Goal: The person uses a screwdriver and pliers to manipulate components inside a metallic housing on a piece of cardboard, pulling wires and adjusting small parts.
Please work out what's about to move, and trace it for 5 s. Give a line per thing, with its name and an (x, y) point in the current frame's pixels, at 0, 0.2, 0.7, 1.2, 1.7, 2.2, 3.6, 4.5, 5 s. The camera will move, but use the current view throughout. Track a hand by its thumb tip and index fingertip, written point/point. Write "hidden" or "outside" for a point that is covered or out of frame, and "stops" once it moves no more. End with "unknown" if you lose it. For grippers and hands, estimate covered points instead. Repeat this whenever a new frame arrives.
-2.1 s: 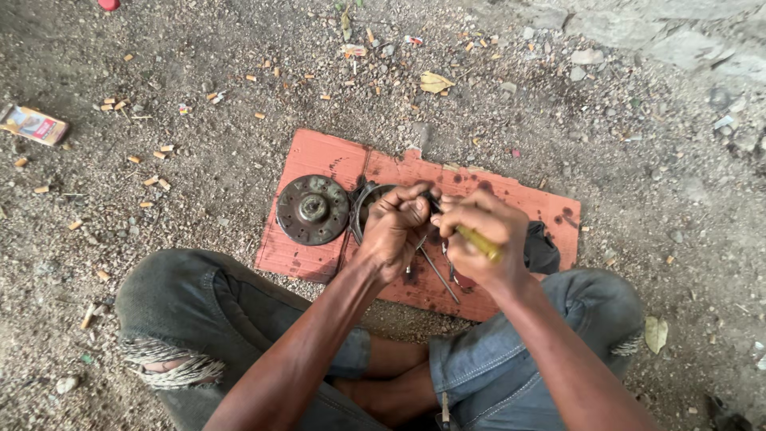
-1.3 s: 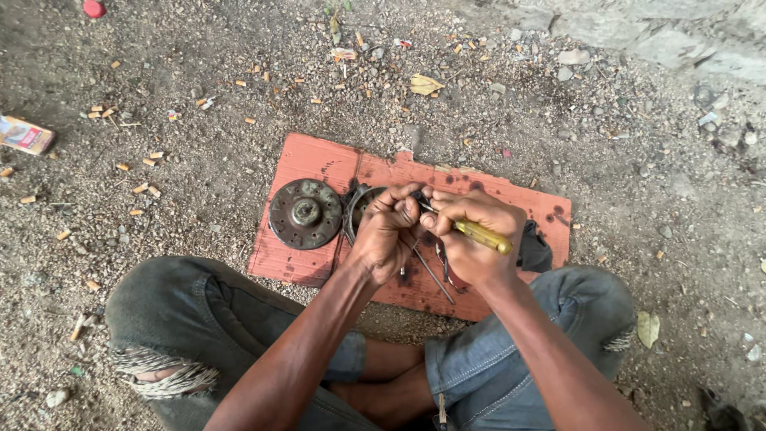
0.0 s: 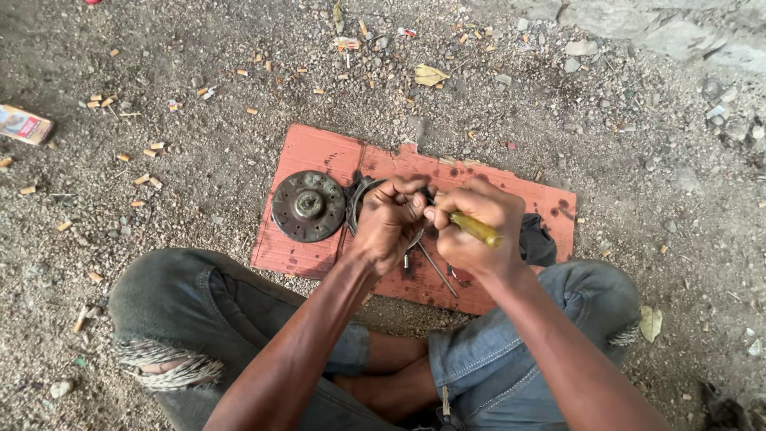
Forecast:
yellow-handled screwdriver: (468, 224) (449, 237) (482, 215) (467, 243) (458, 253) (479, 238) (482, 221) (481, 223) (474, 232)
small black part: (426, 195) (421, 196) (424, 198) (428, 202) (430, 206) (429, 210) (436, 218) (440, 238) (441, 247)
left hand: (419, 202)/(421, 184) (420, 212)/(421, 188) (416, 200)/(419, 183) (417, 211)/(420, 191) (422, 216)/(421, 199) (423, 206)/(423, 196) (428, 220)/(433, 205) (454, 254)/(434, 246) (449, 248)/(437, 246)
right hand: (455, 213)/(443, 218) (437, 215)/(431, 220) (443, 209)/(448, 216) (440, 217)/(440, 227) (442, 226)/(440, 232) (454, 221)/(450, 232) (462, 232)/(472, 230) (464, 230)/(460, 229) (460, 237)/(458, 233)

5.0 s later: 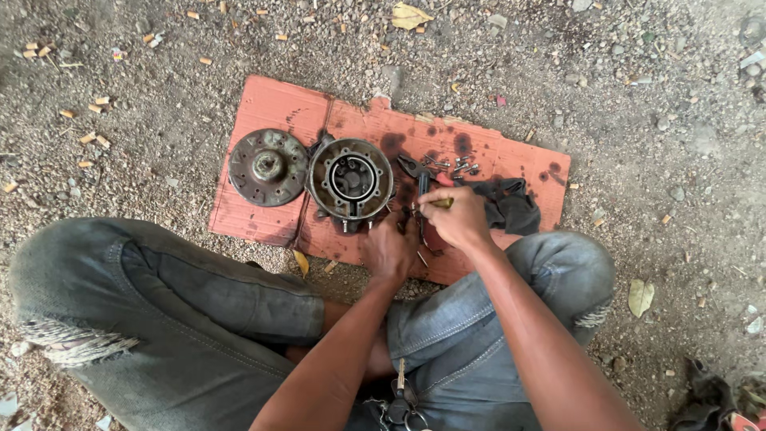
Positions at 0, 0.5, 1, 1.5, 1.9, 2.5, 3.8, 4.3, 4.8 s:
yellow-handled screwdriver: (439, 204) (437, 206) (434, 208) (432, 208) (429, 211) (426, 218) (447, 197) (422, 205) (409, 205)
small black part: (405, 219) (404, 218) (404, 219) (405, 222) (406, 223) (407, 224) (378, 186) (374, 185) (372, 181)
left hand: (412, 221)/(401, 217) (411, 218)/(402, 218) (412, 220)/(403, 217) (413, 220)/(402, 218) (413, 223)/(403, 223) (415, 222)/(402, 221) (388, 202)/(390, 182) (381, 200)/(383, 181) (376, 195)/(376, 174)
right hand: (424, 209)/(423, 204) (421, 208)/(421, 202) (419, 209)/(417, 202) (419, 212)/(417, 204) (420, 217)/(418, 210) (416, 211)/(418, 208) (438, 198)/(444, 186) (412, 203)/(411, 195) (405, 213)/(399, 188)

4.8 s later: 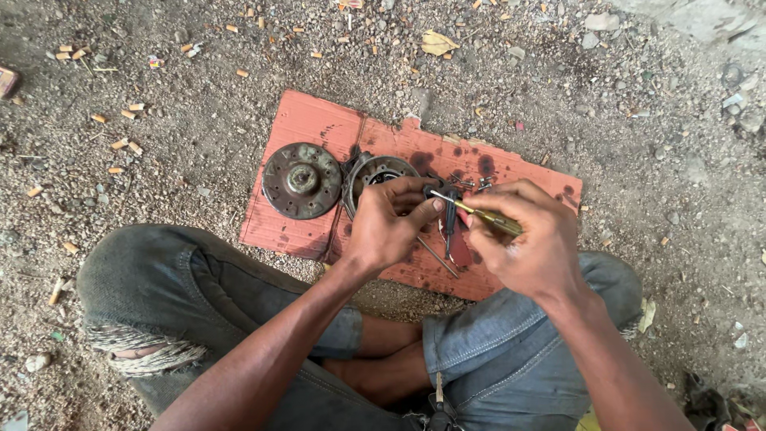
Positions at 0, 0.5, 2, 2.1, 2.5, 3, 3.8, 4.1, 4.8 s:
yellow-handled screwdriver: (483, 215) (503, 218) (488, 244) (478, 240) (470, 235) (479, 234) (479, 189) (467, 211) (443, 254)
small black part: (430, 193) (443, 196) (430, 221) (432, 221) (427, 212) (427, 210) (417, 194) stops
left hand: (437, 206)/(431, 186) (447, 216)/(454, 183) (430, 235)/(431, 221) (429, 236)/(432, 220) (429, 224)/(429, 220) (432, 222)/(426, 216) (414, 190)/(424, 179) (409, 185)/(427, 170) (411, 191)/(426, 177)
right hand: (479, 223)/(473, 200) (495, 222)/(491, 205) (476, 243)/(469, 231) (475, 241)/(471, 233) (471, 236)/(461, 230) (471, 235)/(465, 223) (484, 200)/(480, 188) (453, 233)/(457, 221) (464, 227)/(476, 227)

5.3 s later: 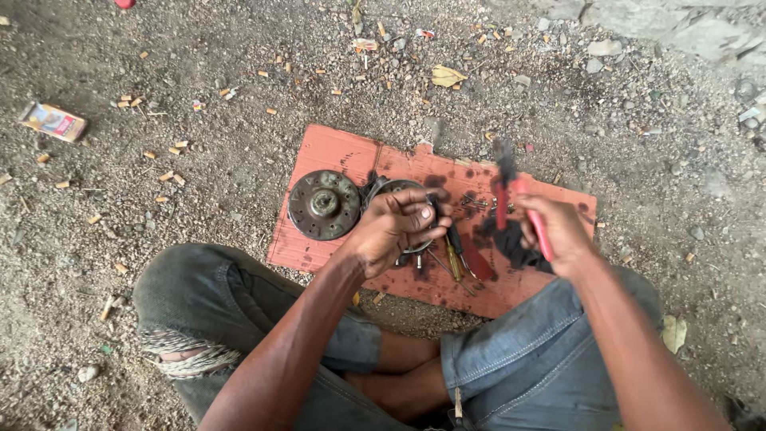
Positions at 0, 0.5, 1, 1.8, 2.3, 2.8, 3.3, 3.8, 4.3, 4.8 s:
red-handled pliers: (512, 192) (550, 186) (496, 206) (498, 211) (494, 218) (521, 190) (500, 216) (484, 224) (472, 209) (472, 209)
black rag: (517, 243) (507, 267) stops
left hand: (429, 213)/(442, 194) (430, 213)/(441, 196) (435, 216)/(437, 195) (437, 217)/(436, 208) (427, 211)/(437, 201) (425, 206)/(441, 195) (421, 205)/(433, 187) (417, 202)/(427, 188) (433, 214)/(452, 202) (435, 214)/(449, 205)
right hand: (516, 197)/(508, 208) (523, 229)/(534, 215) (562, 226)/(516, 207) (548, 240)/(531, 220) (527, 245)/(514, 230) (537, 240)/(530, 203) (515, 247)/(500, 236) (489, 237)/(489, 224) (450, 244)/(457, 217) (461, 238)/(477, 210)

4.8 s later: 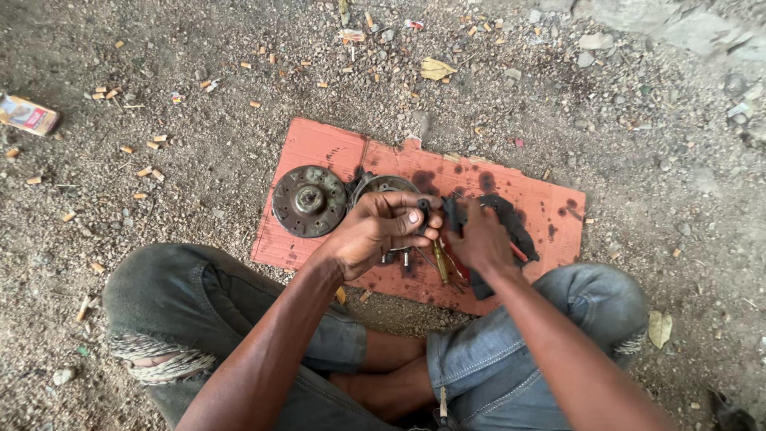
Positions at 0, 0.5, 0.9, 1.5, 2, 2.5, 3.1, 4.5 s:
yellow-handled screwdriver: (440, 262) (451, 228) (456, 211) (449, 215) (433, 223) (447, 235) (440, 231) (473, 239)
small black part: (424, 215) (420, 208) (415, 195) (417, 197) (415, 205) (413, 212) (416, 216) (426, 242)
left hand: (421, 215)/(436, 205) (412, 205)/(430, 203) (411, 199)/(424, 207) (414, 206)/(428, 201) (411, 218)/(419, 201) (414, 224)/(421, 203) (414, 228)/(427, 216) (425, 252)/(441, 243)
right hand: (451, 237)/(467, 208) (460, 235)/(452, 225) (454, 217)/(447, 207) (455, 220)/(453, 204) (443, 229)/(436, 226) (447, 236)/(443, 226) (445, 240)/(444, 228) (473, 243)/(465, 239)

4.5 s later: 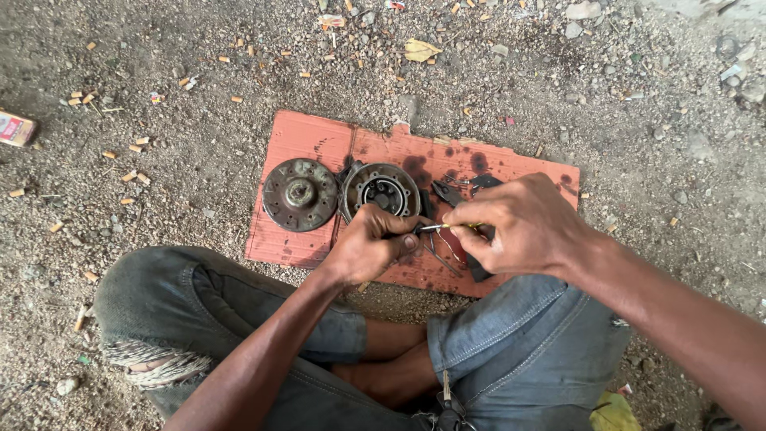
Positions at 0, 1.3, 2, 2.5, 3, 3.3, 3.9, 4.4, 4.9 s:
yellow-handled screwdriver: (455, 225) (452, 235) (468, 234) (457, 232) (464, 241) (466, 237) (470, 236) (461, 235) (467, 241)
small black part: (416, 231) (415, 233) (422, 243) (411, 226) (415, 240) (418, 242) (422, 250) (414, 234) (418, 251)
left hand: (416, 241)/(432, 230) (412, 243)/(430, 239) (417, 256)/(429, 248) (410, 234)/(427, 232) (412, 250)/(428, 250) (410, 252)/(426, 253) (416, 262)/(433, 257) (408, 241)/(428, 236) (409, 258)/(430, 250)
right hand: (463, 229)/(455, 226) (461, 237)/(450, 230) (470, 242)/(459, 237) (458, 233)/(448, 230) (466, 243)/(453, 236) (466, 244)/(454, 236) (467, 246)/(460, 241) (457, 239)/(450, 233) (465, 250)/(459, 242)

